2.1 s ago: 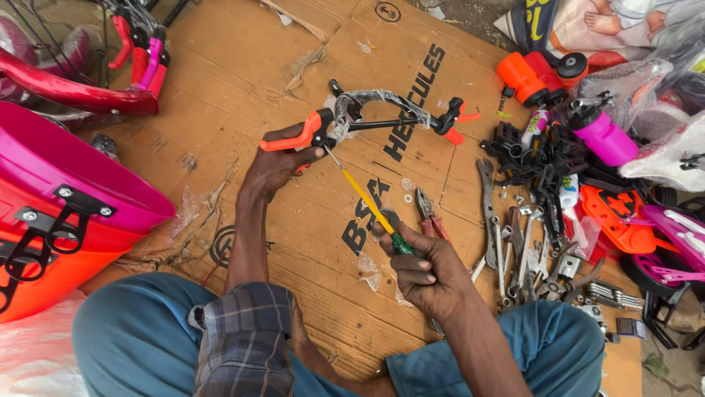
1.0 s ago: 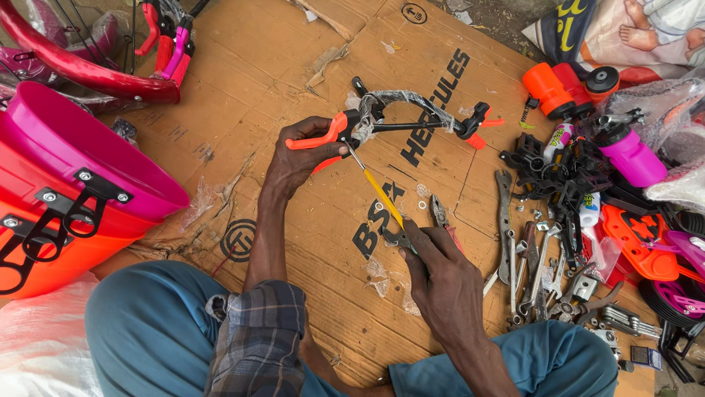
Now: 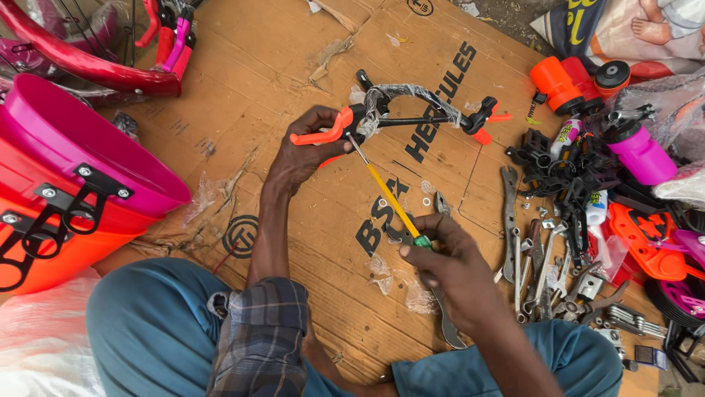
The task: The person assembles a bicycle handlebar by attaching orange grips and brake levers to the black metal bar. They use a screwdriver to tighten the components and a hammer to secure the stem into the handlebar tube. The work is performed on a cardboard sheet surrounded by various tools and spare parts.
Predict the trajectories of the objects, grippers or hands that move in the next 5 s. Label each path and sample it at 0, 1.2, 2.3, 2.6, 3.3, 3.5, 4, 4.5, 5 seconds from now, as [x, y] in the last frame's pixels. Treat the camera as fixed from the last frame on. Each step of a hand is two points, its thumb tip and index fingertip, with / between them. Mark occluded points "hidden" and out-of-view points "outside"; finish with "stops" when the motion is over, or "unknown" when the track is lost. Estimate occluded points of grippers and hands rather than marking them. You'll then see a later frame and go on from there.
black handlebar with orange grips and brake levers: [403, 119] [405, 119] [395, 132] [424, 138] stops
yellow screwdriver with green handle: [400, 210] [400, 205] [451, 241] [504, 232] [481, 226] [474, 234] [477, 221] [486, 230] [495, 220]
left hand: [348, 148]/[341, 127] [349, 144]/[340, 127] [303, 148]/[271, 142] [385, 163]/[374, 131] [404, 91]/[399, 84] [388, 94]/[383, 86] [337, 123]/[327, 114] [346, 122]/[328, 112] [461, 164]/[472, 120]
right hand: [414, 237]/[411, 223] [415, 247]/[417, 218] [462, 263]/[454, 253] [503, 259]/[511, 245] [485, 249]/[492, 237] [478, 257]/[484, 243] [465, 251]/[464, 243] [488, 252]/[494, 241] [497, 250]/[506, 234]

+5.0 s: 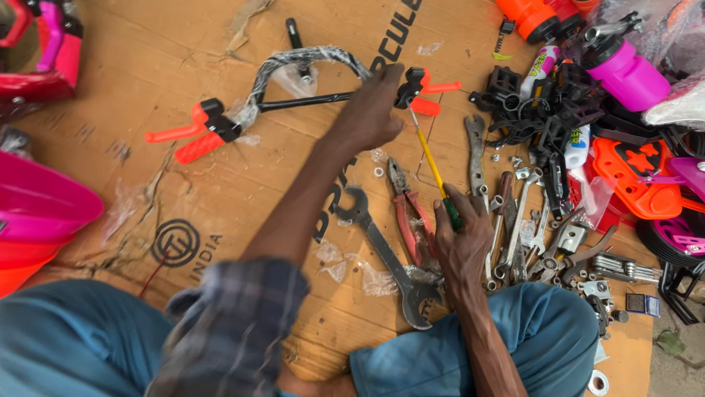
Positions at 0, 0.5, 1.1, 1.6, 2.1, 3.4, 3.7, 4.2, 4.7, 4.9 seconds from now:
black handlebar with orange grips and brake levers: [306, 99] [311, 98] [305, 97] [299, 97] [299, 94] [293, 85] [298, 86] stops
yellow screwdriver with green handle: [435, 173] [438, 164] [432, 154] [432, 166] [430, 159] [422, 162] [424, 166] [424, 159] [429, 162] [438, 161]
left hand: [396, 116]/[399, 62] [401, 101]/[399, 80] [400, 107]/[393, 91] [400, 107]/[394, 91] [397, 110]/[391, 92] [397, 97]/[394, 86] [397, 96]/[393, 88] [398, 95]/[395, 86] [405, 104]/[401, 80] [412, 103]/[408, 70]
right hand: [439, 206]/[449, 187] [444, 201]/[448, 180] [439, 195]/[443, 173] [447, 189]/[441, 186] [457, 181]/[439, 180] [440, 192]/[431, 189] [445, 191]/[422, 191] [432, 190]/[436, 180] [455, 186]/[432, 183] [446, 194]/[451, 181]

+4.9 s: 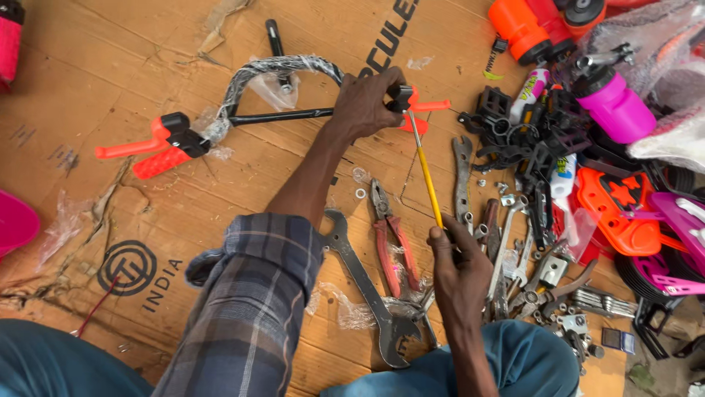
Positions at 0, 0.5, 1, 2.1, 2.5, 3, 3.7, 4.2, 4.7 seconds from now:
black handlebar with orange grips and brake levers: [282, 114] [283, 113] [282, 116] [293, 121] [302, 168] [317, 171] [333, 228] [339, 225] [337, 218]
yellow screwdriver with green handle: [432, 198] [427, 193] [434, 191] [387, 285] [329, 321] stops
dark metal stem wedge nut: hidden hidden hidden hidden hidden hidden [313, 82] [325, 108] [332, 108]
left hand: [405, 124]/[403, 88] [401, 122]/[394, 101] [398, 118]/[393, 100] [401, 141]/[401, 105] [398, 190]/[407, 146] [273, 133]/[263, 125] [305, 211]/[286, 207] [344, 134]/[315, 95] [343, 118]/[345, 101]
right hand: [437, 231]/[442, 215] [431, 222]/[438, 210] [440, 219]/[444, 208] [415, 306]/[416, 286] [446, 297]/[443, 283] [417, 253]/[410, 244] [390, 217]/[386, 207] [345, 177]/[337, 168] [343, 184]/[333, 175]

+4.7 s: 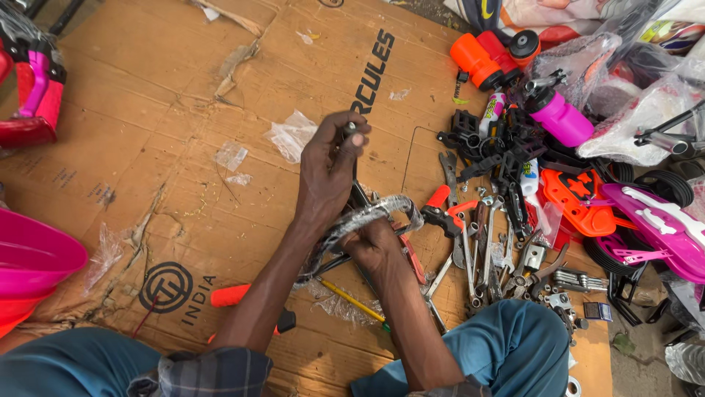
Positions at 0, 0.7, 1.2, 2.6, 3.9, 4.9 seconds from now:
dark metal stem wedge nut: [350, 130] [346, 123] [340, 119] [355, 128] stops
left hand: [360, 136]/[360, 124] [357, 134]/[351, 120] [356, 133]/[349, 114] [366, 140]/[356, 122] stops
right hand: [350, 200]/[340, 194] [342, 189]/[326, 181] [347, 194]/[333, 184] [345, 232]/[345, 223] [352, 228]/[351, 222] [345, 233]/[349, 223]

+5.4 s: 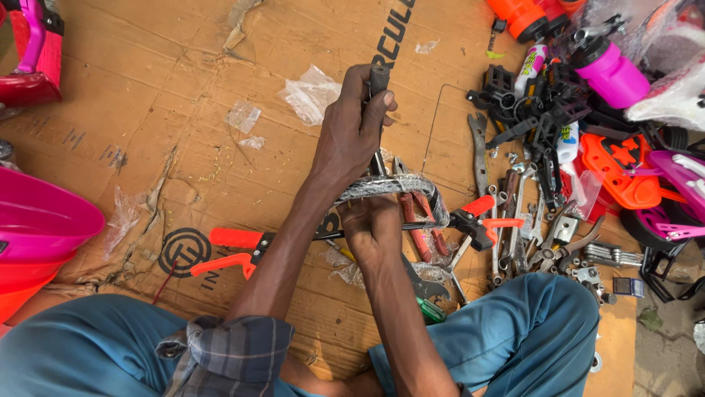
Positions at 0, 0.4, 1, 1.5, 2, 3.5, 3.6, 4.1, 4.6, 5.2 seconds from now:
black handlebar with orange grips and brake levers: [369, 196] [369, 198] [368, 197] [370, 193] [369, 193] [377, 116] [376, 150] [348, 161] stops
small black plastic sleeve: hidden hidden hidden hidden hidden hidden hidden [390, 42] [362, 54] [354, 53]
dark metal stem wedge nut: [379, 77] [379, 80] [378, 76] [388, 79] [394, 84] hidden hidden hidden hidden hidden
left hand: [390, 91]/[382, 77] [390, 94]/[382, 80] [387, 93]/[378, 73] [385, 97]/[383, 71] [386, 98]/[390, 72] [393, 41]/[379, 40] [403, 80]/[383, 90] [370, 100]/[349, 90] [372, 103]/[355, 88] [371, 99]/[349, 82]
right hand: [363, 191]/[362, 183] [361, 192]/[365, 184] [362, 193]/[367, 180] [372, 180]/[364, 175] [366, 206]/[382, 213] [493, 16]/[492, 5] [484, 13]/outside [394, 55]/[392, 18] [365, 67]/[352, 35] [351, 68]/[348, 32]

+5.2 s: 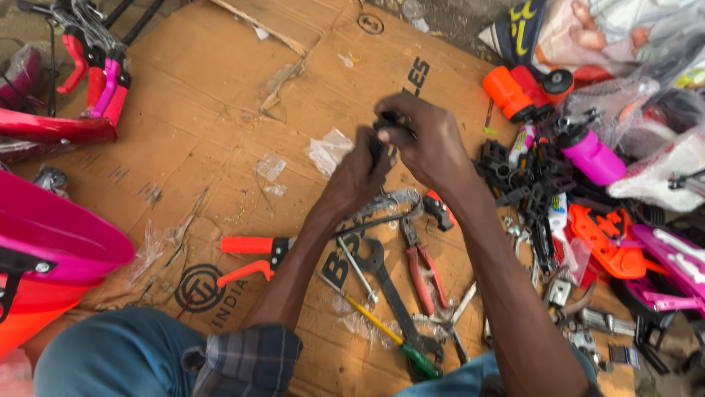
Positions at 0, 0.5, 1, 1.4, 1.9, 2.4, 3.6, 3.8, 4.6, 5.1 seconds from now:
black handlebar with orange grips and brake levers: [372, 210] [385, 209] [375, 193] [371, 196] [365, 194] [356, 198] [358, 191] [359, 192] [359, 186] [355, 186]
large flat dark wrench: [394, 300] [394, 300] [394, 300] [394, 300] [394, 300] [400, 308] [463, 136] [490, 110] [455, 144] [446, 137]
small black plastic sleeve: [387, 121] [386, 120] [396, 111] [387, 114] [392, 100] [388, 98] [387, 101] [387, 100] [382, 108] [376, 102]
left hand: [394, 156]/[375, 142] [395, 139]/[383, 113] [395, 128]/[395, 101] [398, 123]/[385, 102] [396, 113]/[387, 92] [393, 109]/[385, 93] [396, 127]/[374, 85] [390, 127]/[363, 81] [394, 125]/[349, 79] [390, 124]/[353, 80]
right hand: [383, 132]/[383, 106] [387, 138]/[391, 107] [397, 115]/[403, 103] [392, 107]/[395, 100] [403, 245]/[409, 242] [386, 304]/[395, 292] [444, 106]/[449, 103] [458, 103]/[460, 97] [433, 123]/[440, 118] [423, 122]/[432, 120]

